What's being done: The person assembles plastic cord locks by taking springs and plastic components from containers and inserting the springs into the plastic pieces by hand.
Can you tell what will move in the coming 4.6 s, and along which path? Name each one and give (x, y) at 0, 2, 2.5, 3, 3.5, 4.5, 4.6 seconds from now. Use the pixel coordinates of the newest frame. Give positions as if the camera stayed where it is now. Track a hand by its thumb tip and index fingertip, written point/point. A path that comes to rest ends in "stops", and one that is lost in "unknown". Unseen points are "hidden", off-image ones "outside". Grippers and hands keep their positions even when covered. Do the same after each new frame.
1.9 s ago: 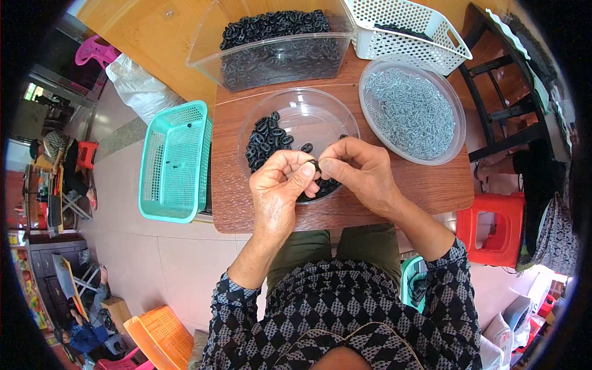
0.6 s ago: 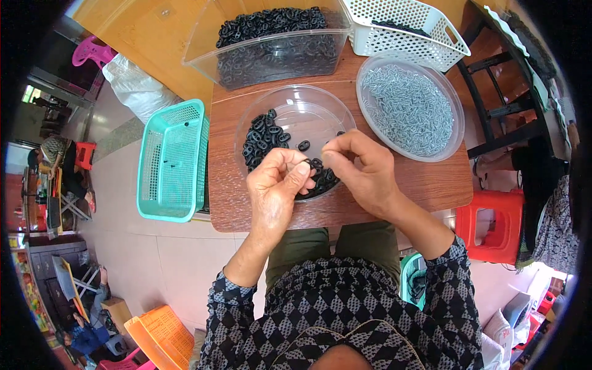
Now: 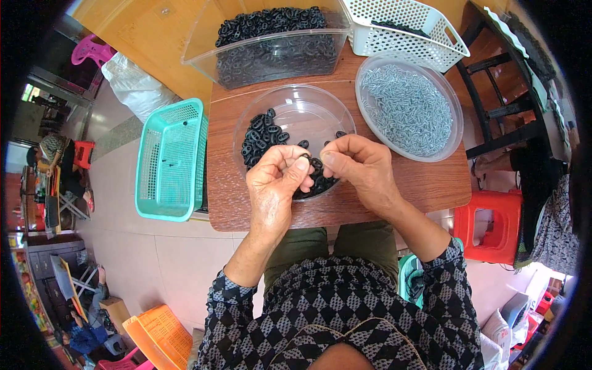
black plastic cord lock plunger: (305, 157) (302, 158) (293, 139) (263, 146) (268, 150) (271, 154) (274, 153)
small metal spring: (319, 159) hidden hidden (270, 144) (275, 149) (277, 150) (279, 150)
left hand: (304, 159)/(305, 156) (300, 161)/(301, 157) (295, 143)/(294, 135) (261, 149)/(263, 143) (266, 153)/(266, 147) (266, 154)/(270, 151) (268, 154)/(272, 150)
right hand: (328, 158)/(323, 157) (314, 160)/(313, 159) (304, 141)/(304, 145) (306, 145)/(303, 143) (307, 140)/(309, 136) (305, 150)/(297, 141) (303, 149)/(296, 140)

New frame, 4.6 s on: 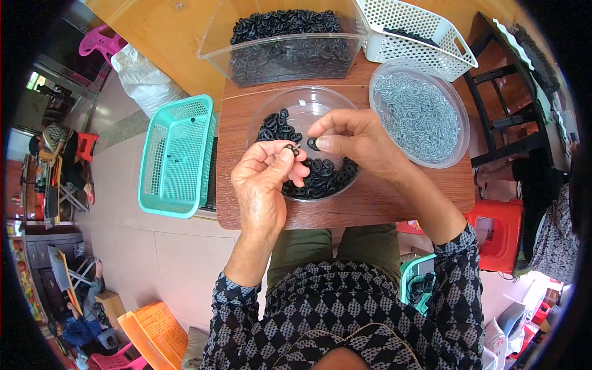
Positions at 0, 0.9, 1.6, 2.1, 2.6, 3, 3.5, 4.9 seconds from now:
black plastic cord lock plunger: (291, 149) (293, 145) (298, 157) (304, 164) (309, 165) (306, 163) stops
black oval cord lock housing: (314, 143) (312, 154) (317, 151) (314, 154) (317, 152) (314, 153) stops
left hand: (286, 149)/(289, 147) (285, 148)/(288, 136) (292, 157)/(292, 148) (300, 166)/(299, 156) (306, 167)/(304, 158) (305, 167)/(297, 154) stops
right hand: (320, 147)/(313, 138) (318, 158)/(306, 146) (321, 160)/(313, 153) (322, 156)/(314, 146) (325, 149)/(315, 145) (322, 152)/(314, 147) (321, 155)/(313, 149) (320, 158)/(312, 152)

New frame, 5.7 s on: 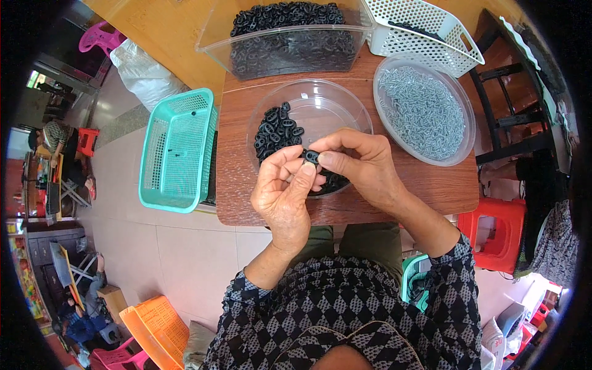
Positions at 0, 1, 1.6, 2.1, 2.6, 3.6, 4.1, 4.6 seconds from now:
black plastic cord lock plunger: (308, 160) (314, 162) (315, 162) (316, 164) (318, 166) (315, 170) (315, 172) (314, 177)
black oval cord lock housing: (312, 156) (315, 155) (315, 156) (316, 159) (317, 160) (315, 161) (316, 164) (314, 171)
left hand: (308, 165)/(296, 151) (303, 162)/(301, 147) (306, 162)/(305, 149) (309, 165)/(304, 146) (317, 176)/(307, 149) (308, 175)/(302, 153) (311, 178)/(305, 156) (305, 180)/(301, 163)
right hand: (321, 160)/(315, 154) (321, 175)/(318, 150) (323, 171)/(320, 149) (320, 177)/(318, 150) (323, 175)/(323, 148) (321, 182)/(321, 155) (322, 182)/(322, 156) (318, 187)/(319, 162)

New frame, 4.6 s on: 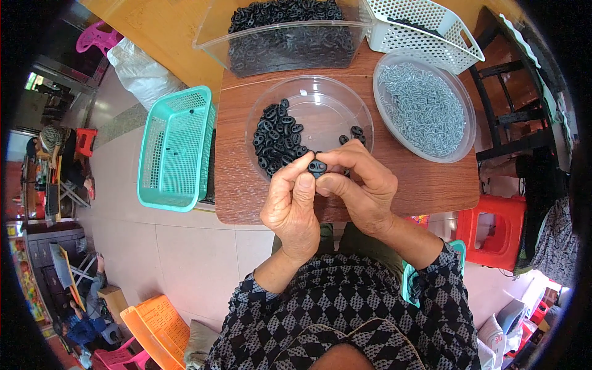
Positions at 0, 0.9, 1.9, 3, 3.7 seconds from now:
black plastic cord lock plunger: (317, 173) (322, 173) (352, 148) hidden hidden
black oval cord lock housing: (317, 166) (322, 168) (353, 145) hidden hidden
left hand: (309, 176)/(304, 158) (316, 179)/(310, 159) (328, 165)/(327, 146) (321, 150)/(332, 143) (317, 142)/(325, 132)
right hand: (321, 183)/(323, 157) (322, 183)/(328, 159) (365, 149)/(365, 135) (431, 91)/(428, 85) (424, 122)/(423, 116)

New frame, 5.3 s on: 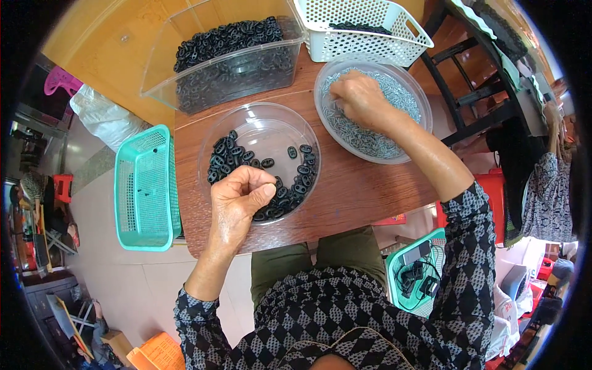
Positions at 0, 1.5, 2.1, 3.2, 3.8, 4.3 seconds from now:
black plastic cord lock plunger: hidden (273, 172) (261, 175) (268, 189) (272, 191) (265, 180)
left hand: (275, 188)/(270, 184) (265, 171)/(270, 169) (263, 177)/(258, 166) (267, 191)/(259, 172) (270, 192)/(267, 176) (266, 187)/(261, 175)
right hand: (340, 100)/(340, 98) (309, 155)/(312, 149) (273, 180)/(269, 173) (280, 189)/(278, 179) (281, 190)/(278, 182) (278, 184)/(275, 178)

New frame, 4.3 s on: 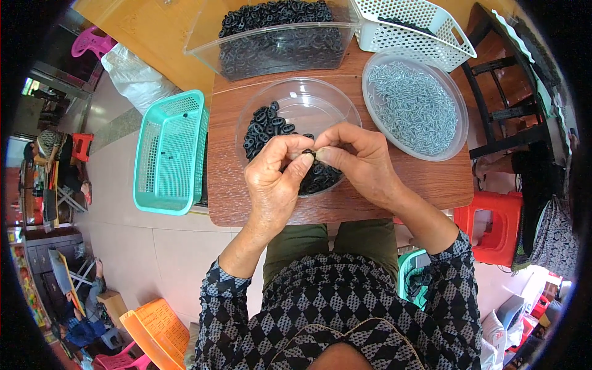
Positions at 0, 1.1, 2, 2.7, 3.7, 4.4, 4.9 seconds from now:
black plastic cord lock plunger: (309, 153) (296, 142) (284, 143) (291, 140) (300, 151) (300, 156) (301, 157)
small metal spring: (314, 151) (299, 140) (283, 140) (291, 136) (301, 145) (301, 152) hidden
black oval cord lock housing: (309, 136) hidden (306, 140) (307, 144) (305, 133) (299, 142) (299, 146)
left hand: (308, 160)/(305, 146) (297, 147)/(288, 128) (281, 145)/(279, 133) (287, 142)/(281, 129) (297, 154)/(292, 146) (297, 157)/(282, 142) (299, 160)/(284, 142)
right hand: (322, 158)/(320, 152) (308, 140)/(309, 143) (314, 138)/(313, 130) (318, 149)/(315, 138) (316, 132)/(314, 132) (310, 141)/(311, 141) (311, 146)/(309, 143)

